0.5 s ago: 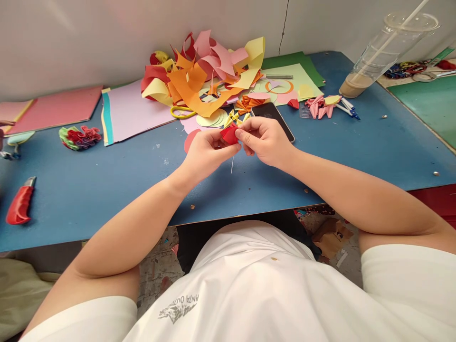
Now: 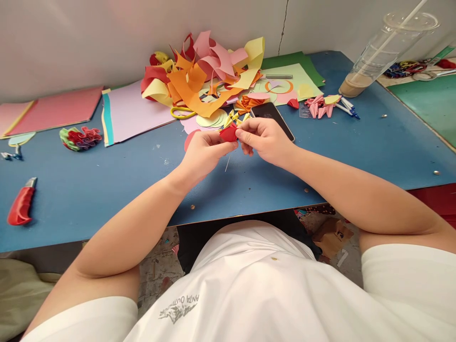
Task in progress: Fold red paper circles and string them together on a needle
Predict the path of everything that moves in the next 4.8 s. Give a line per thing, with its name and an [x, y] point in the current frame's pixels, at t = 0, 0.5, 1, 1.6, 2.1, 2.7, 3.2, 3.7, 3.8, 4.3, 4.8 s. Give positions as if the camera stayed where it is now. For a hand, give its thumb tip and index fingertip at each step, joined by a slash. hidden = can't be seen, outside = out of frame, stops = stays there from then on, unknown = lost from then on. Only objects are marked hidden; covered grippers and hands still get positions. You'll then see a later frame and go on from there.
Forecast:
folded red paper circle: [229, 134] [229, 133] [230, 134] [231, 134] [231, 132] [232, 134] [232, 133] [239, 137] [239, 136] [241, 131] [240, 126]
left hand: [243, 146]/[238, 150] [243, 147]/[239, 149] [250, 148]/[237, 148] [250, 148]/[235, 148] [245, 142]/[230, 147] [247, 148]/[237, 150] [241, 147]/[234, 152] [234, 153]/[230, 156] [235, 152]/[231, 155] [239, 148]/[233, 150] [249, 142]/[240, 149]
right hand: [225, 135]/[237, 139] [228, 137]/[239, 139] [226, 139]/[242, 138] [230, 146]/[239, 141] [230, 143]/[239, 139] [228, 144]/[242, 140] [227, 143]/[241, 140] [227, 147]/[238, 146] [228, 147]/[239, 146] [230, 142]/[235, 136] [228, 139]/[239, 127]

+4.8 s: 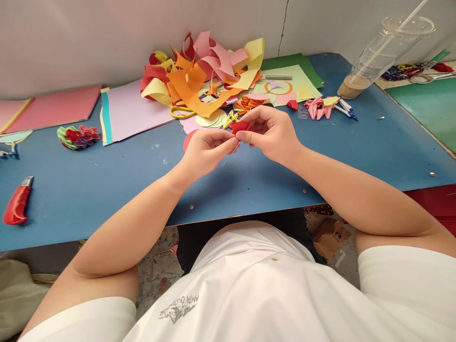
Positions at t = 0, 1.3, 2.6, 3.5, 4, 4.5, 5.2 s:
folded red paper circle: [239, 126] [237, 132] [231, 129] [234, 135] [237, 132] stops
red paper circle: hidden hidden hidden hidden [222, 129] [224, 132] [234, 144]
metal needle: [226, 160] [239, 157] [247, 155] [249, 160] [254, 158] hidden hidden
left hand: [248, 142]/[239, 149] [243, 145]/[230, 138] [242, 139]/[230, 130] [230, 126]/[216, 127] [237, 132]/[222, 134] [236, 139]/[223, 133] [240, 143]/[235, 140]
right hand: [227, 139]/[238, 128] [228, 142]/[239, 131] [228, 144]/[239, 133] [232, 149]/[234, 134] [225, 142]/[234, 140] [222, 145]/[234, 142] [234, 136]/[240, 142]

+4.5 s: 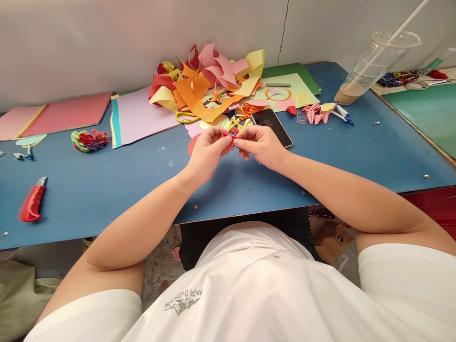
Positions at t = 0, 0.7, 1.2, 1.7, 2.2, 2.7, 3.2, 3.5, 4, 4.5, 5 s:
red paper circle: [227, 136] [236, 147] [235, 150] [236, 152] [237, 152] [235, 150] [235, 154] [242, 148] [239, 147] [235, 142] [231, 142]
metal needle: hidden hidden [251, 121] [258, 114] [265, 107] [272, 100] [260, 163] [259, 167] [259, 166] [258, 162] [254, 162]
left hand: [238, 142]/[226, 137] [242, 146]/[237, 143] [238, 150]/[236, 146] [238, 152]/[237, 149] [239, 152]/[238, 149] [238, 150]/[235, 145] [241, 147]/[239, 150] [252, 155]/[242, 151] [241, 157]/[239, 148] [243, 156]/[237, 147] [236, 152]/[234, 149]
right hand: [225, 148]/[236, 145] [236, 140]/[242, 145] [249, 128]/[255, 133] [273, 137]/[288, 133] [270, 139]/[288, 132] [266, 119]/[274, 122] [238, 152]/[242, 153] [242, 153]/[249, 154] [238, 153]/[248, 152] [236, 148]/[245, 150] [234, 147]/[241, 147]

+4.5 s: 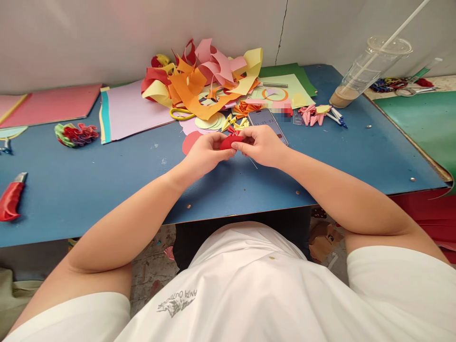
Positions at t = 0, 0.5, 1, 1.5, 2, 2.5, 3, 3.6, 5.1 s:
red paper circle: [231, 142] [227, 141] [226, 138] [227, 141] [226, 140] [219, 129] [221, 133] stops
metal needle: [253, 162] [250, 162] [234, 132] [247, 121] [231, 152] [225, 138] [226, 140] [251, 121] [252, 121]
left hand: [238, 155]/[232, 147] [231, 152]/[229, 148] [230, 149]/[229, 142] [236, 152]/[233, 146] [239, 151]/[230, 148] [232, 138]/[224, 137] [236, 143]/[227, 139] [236, 150]/[227, 146] [234, 150]/[228, 143]
right hand: [231, 147]/[240, 149] [230, 146]/[237, 147] [236, 139]/[235, 138] [226, 129]/[240, 120] [224, 136]/[236, 128] [222, 145]/[225, 142] [221, 136]/[223, 136] [225, 141]/[230, 143] [224, 137]/[231, 141]

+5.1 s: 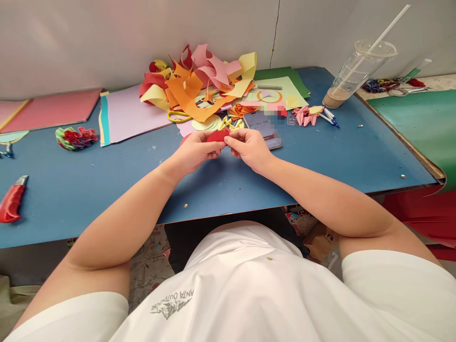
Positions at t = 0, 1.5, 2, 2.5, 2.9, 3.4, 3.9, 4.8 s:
metal needle: [246, 123] [247, 124] [224, 149] hidden hidden hidden hidden hidden
left hand: [229, 151]/[223, 144] [230, 147]/[218, 133] [226, 146]/[219, 134] [227, 149]/[218, 134] [229, 150]/[221, 135] [229, 150]/[220, 136] [227, 153]/[223, 143] [228, 150]/[228, 137]

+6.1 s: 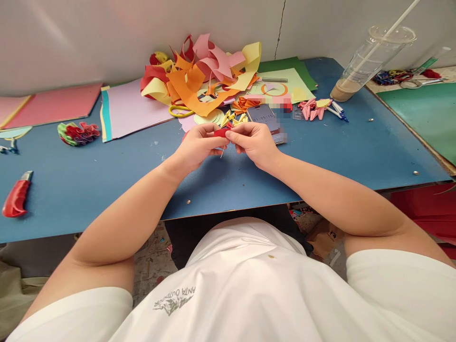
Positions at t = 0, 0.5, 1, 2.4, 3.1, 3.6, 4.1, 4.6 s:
metal needle: [222, 153] [223, 151] [250, 117] [249, 117] [248, 118] [249, 117] [249, 115] hidden

